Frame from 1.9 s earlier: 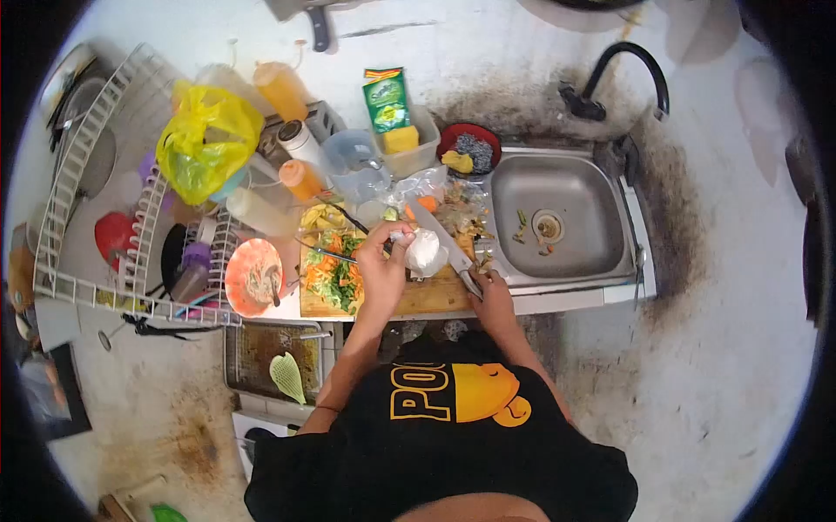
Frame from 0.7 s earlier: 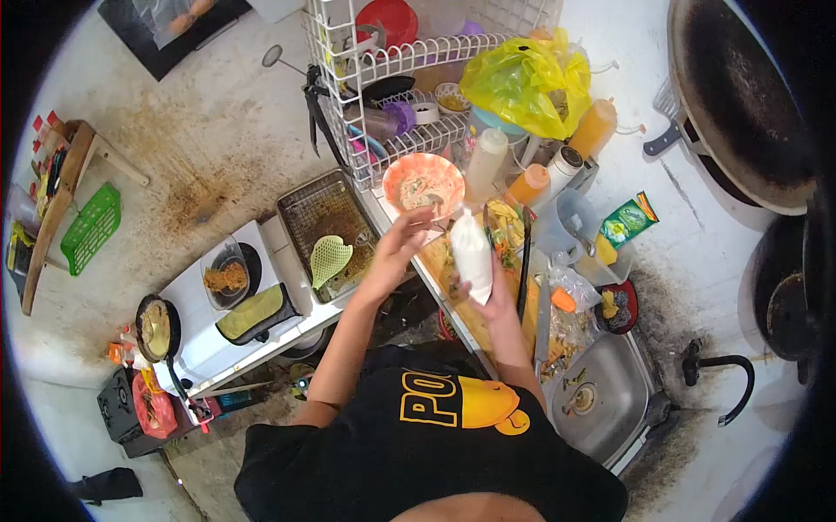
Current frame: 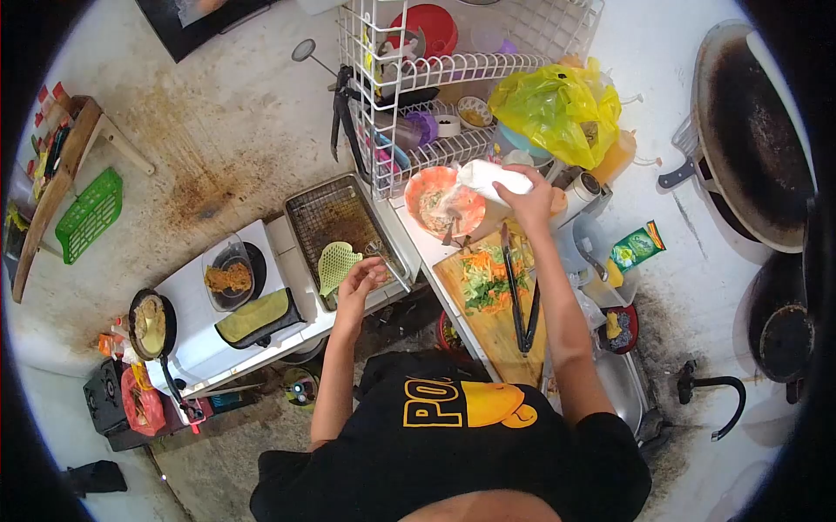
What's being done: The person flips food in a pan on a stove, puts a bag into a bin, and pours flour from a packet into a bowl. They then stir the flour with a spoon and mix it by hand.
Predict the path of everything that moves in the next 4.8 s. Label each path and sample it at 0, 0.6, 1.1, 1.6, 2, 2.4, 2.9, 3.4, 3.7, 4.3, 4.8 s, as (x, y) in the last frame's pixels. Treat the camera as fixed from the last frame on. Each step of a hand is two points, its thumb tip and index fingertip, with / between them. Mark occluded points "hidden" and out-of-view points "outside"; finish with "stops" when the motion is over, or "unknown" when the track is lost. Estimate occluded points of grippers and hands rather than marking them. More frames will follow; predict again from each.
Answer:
clear plastic bag of white flour: (495, 180) (486, 177) (489, 172) (495, 167) (492, 169) (489, 157) (480, 160) (479, 167) (480, 164) (481, 163) (488, 159)
left hand: (373, 272)/(380, 260) (356, 286)/(362, 275) (381, 264)/(387, 256) (470, 177)/(478, 140) (474, 182)/(477, 159) (470, 170)/(468, 153) (465, 177)/(458, 169) (459, 183)/(459, 172) (470, 189)/(472, 173) (472, 184)/(472, 179) (469, 177)/(479, 142)
right hand: (496, 185)/(506, 171) (488, 179)/(496, 166) (491, 179)/(496, 163) (490, 176)/(495, 157) (487, 179)/(494, 160) (495, 163)/(497, 146) (483, 165)/(482, 150) (477, 170)/(478, 157) (470, 167)/(471, 152) (471, 167)/(472, 153) (488, 161)/(491, 147)

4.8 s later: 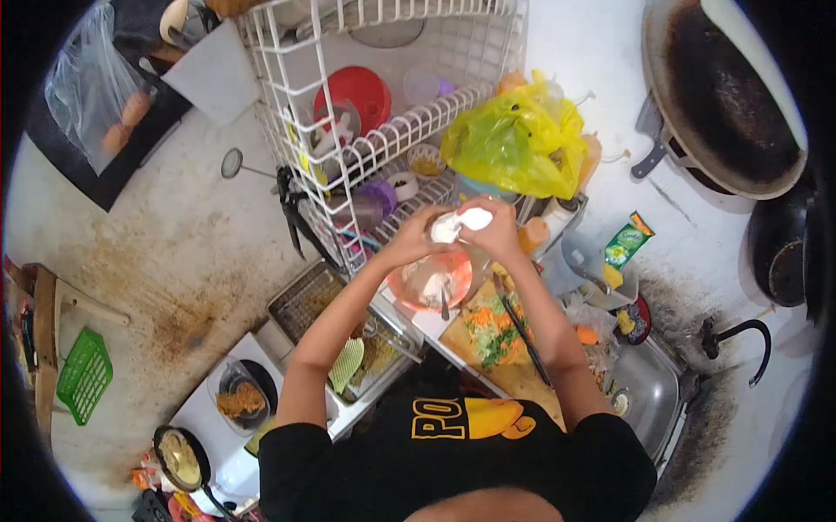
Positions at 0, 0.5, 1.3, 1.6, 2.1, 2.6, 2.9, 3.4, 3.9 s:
clear plastic bag of white flour: (461, 223) (452, 232) (444, 243) (445, 234) (446, 236) (443, 236) (443, 240) (451, 237) (453, 236)
left hand: (446, 245)/(445, 205) (433, 241)/(437, 229) (427, 254)/(431, 238) (431, 249)/(433, 230) (434, 258)/(432, 242) (432, 253)/(431, 238) (429, 252)/(430, 238) (451, 265)/(443, 245) (441, 259)/(439, 245)
right hand: (463, 227)/(462, 211) (452, 243)/(449, 230) (439, 252)/(439, 239) (440, 243)/(439, 229) (442, 246)/(442, 232) (436, 246)/(437, 233) (437, 251)/(436, 236) (447, 251)/(445, 237) (453, 246)/(452, 232)

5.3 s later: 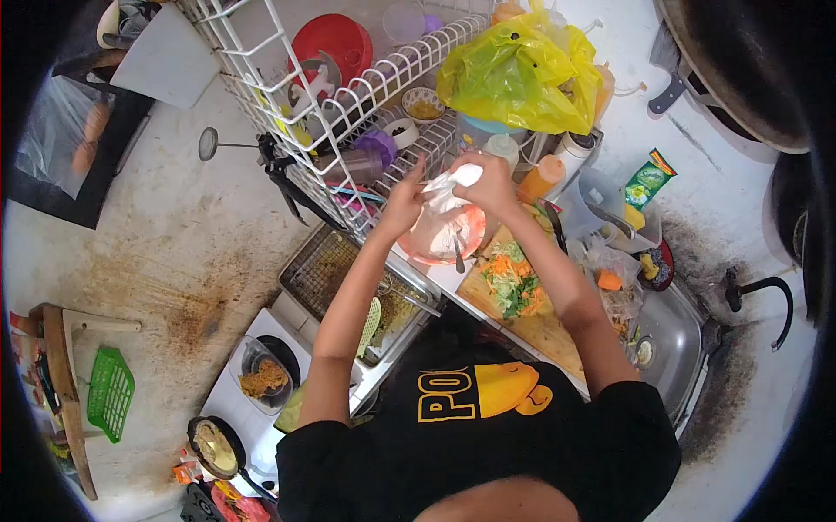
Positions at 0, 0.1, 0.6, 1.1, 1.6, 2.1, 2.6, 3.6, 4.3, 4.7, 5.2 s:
clear plastic bag of white flour: (457, 179) (455, 181) (475, 185) (461, 192) (459, 177) (458, 171) (467, 173) (470, 186) (454, 178) (451, 176) (438, 177)
left hand: (426, 197)/(435, 178) (431, 199)/(439, 164) (427, 172)/(407, 141) (437, 196)/(432, 188) (456, 217)/(446, 183) (458, 200)/(465, 180) (456, 210)/(456, 186) (432, 195)/(432, 195) (427, 200)/(431, 198) (426, 213)/(432, 212) (411, 205)/(412, 206)
right hand: (452, 186)/(452, 170) (448, 192)/(447, 176) (478, 186)/(483, 171) (455, 200)/(454, 184) (451, 190)/(449, 174) (450, 183)/(448, 168) (456, 182)/(455, 168) (476, 189)/(476, 173) (468, 182)/(457, 166) (459, 180)/(447, 163) (448, 181)/(437, 166)

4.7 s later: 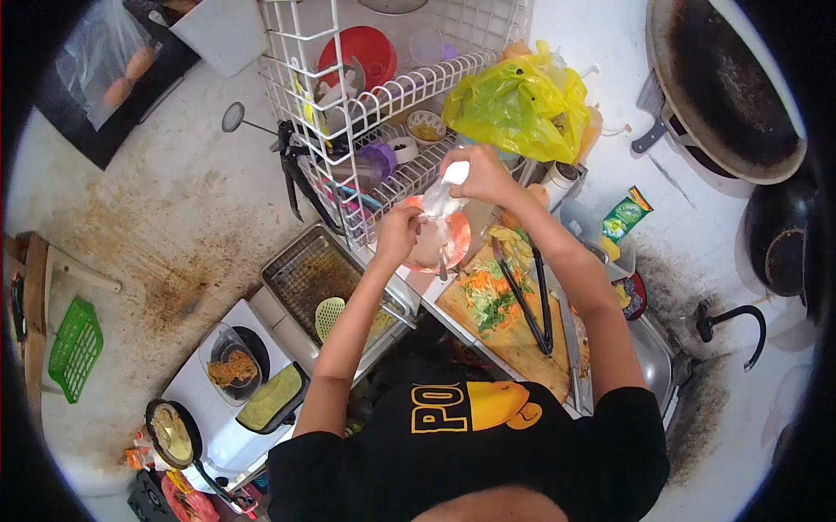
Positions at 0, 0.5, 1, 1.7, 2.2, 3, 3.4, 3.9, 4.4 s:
clear plastic bag of white flour: (447, 188) (434, 189) (434, 180) (435, 181) (438, 174) (445, 173) (435, 170) stops
left hand: (418, 220)/(423, 222) (405, 212)/(406, 214) (451, 207)/(444, 191) (448, 204)/(441, 179) (440, 202)/(439, 185) (439, 202)/(432, 189) (447, 194)/(442, 179) stops
right hand: (454, 190)/(445, 174) (443, 191)/(435, 177) (435, 191)/(425, 178) (440, 197)/(430, 180) (442, 187)/(435, 173) (450, 182)/(444, 166) (437, 182)/(431, 169) stops

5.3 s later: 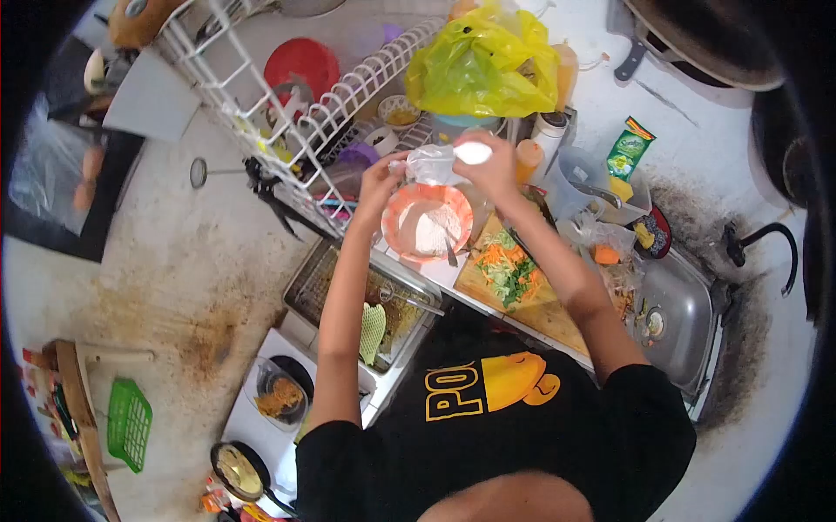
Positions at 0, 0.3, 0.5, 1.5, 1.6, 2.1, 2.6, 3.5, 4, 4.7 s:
clear plastic bag of white flour: (449, 158) (486, 192) (492, 219) (635, 233) (628, 232) (619, 224) stops
left hand: (404, 163)/(408, 152) (387, 162)/(404, 150) (465, 191)/(459, 167) (648, 220)/(639, 219) (638, 220)/(628, 215) (572, 282)/(570, 281) (421, 284)/(426, 275) (397, 243)/(407, 245) (388, 257)/(382, 255) (629, 276)/(634, 247)
right hand: (456, 161)/(457, 146) (500, 188)/(488, 186) (507, 210)/(490, 210) (662, 312)/(643, 300) (659, 315)/(639, 304) (646, 307)/(642, 320) (566, 296)/(556, 289) (476, 314)/(473, 307) (576, 290)/(572, 285) (637, 264)/(637, 241)

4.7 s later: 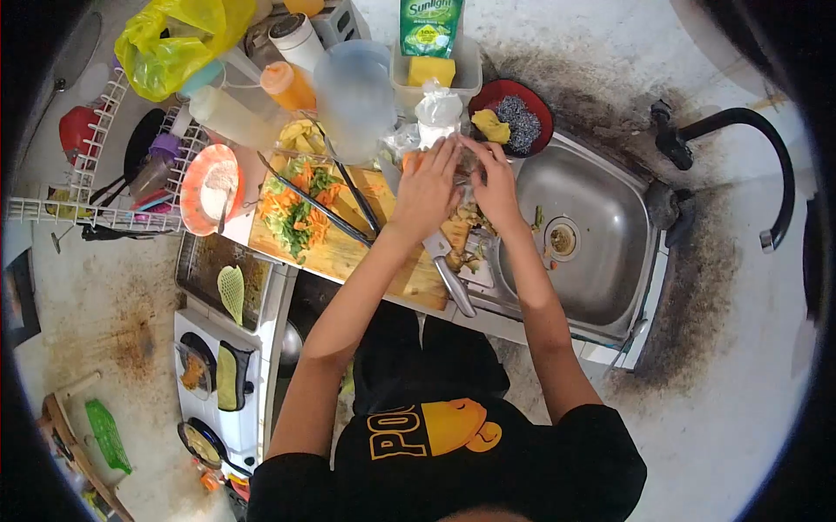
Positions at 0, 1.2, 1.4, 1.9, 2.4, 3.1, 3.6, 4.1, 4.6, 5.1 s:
left hand: (459, 191)/(459, 148) (457, 188)/(442, 145) (456, 188)/(438, 146) (457, 187)/(432, 145) (455, 187)/(430, 146) (347, 209)/(330, 174) (194, 260)/(194, 251) (200, 205)/(200, 192) (203, 211)/(202, 196) (207, 199)/(208, 185)
right hand: (477, 170)/(466, 138) (472, 176)/(456, 140) (470, 177)/(452, 138) (469, 178)/(452, 138) (469, 178)/(452, 137) (387, 160)/(385, 148) (227, 198)/(219, 191) (228, 188)/(226, 178) (224, 199)/(223, 188) (229, 191)/(230, 180)

